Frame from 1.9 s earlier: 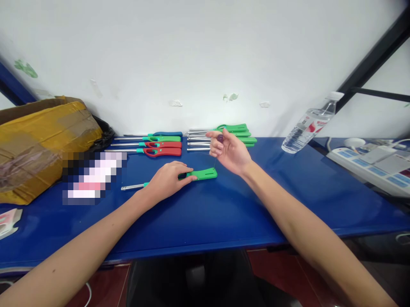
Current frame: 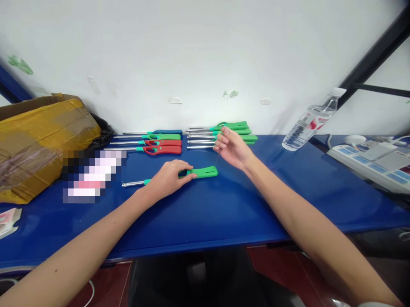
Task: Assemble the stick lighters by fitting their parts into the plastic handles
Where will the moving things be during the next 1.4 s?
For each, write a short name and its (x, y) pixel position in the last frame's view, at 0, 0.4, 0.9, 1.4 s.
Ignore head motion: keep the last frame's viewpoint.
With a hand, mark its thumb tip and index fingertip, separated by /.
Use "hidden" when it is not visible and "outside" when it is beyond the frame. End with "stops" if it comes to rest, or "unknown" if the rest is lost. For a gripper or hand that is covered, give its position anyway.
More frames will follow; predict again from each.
small red-handled screwdriver: (220, 149) (219, 151) (218, 149) (218, 159)
left hand: (197, 175)/(194, 169) (196, 175)/(194, 169) (192, 178)/(194, 170) (191, 172)/(193, 161)
right hand: (225, 125)/(224, 135) (222, 132)/(219, 138) (226, 149)/(231, 145) (218, 155)/(207, 153)

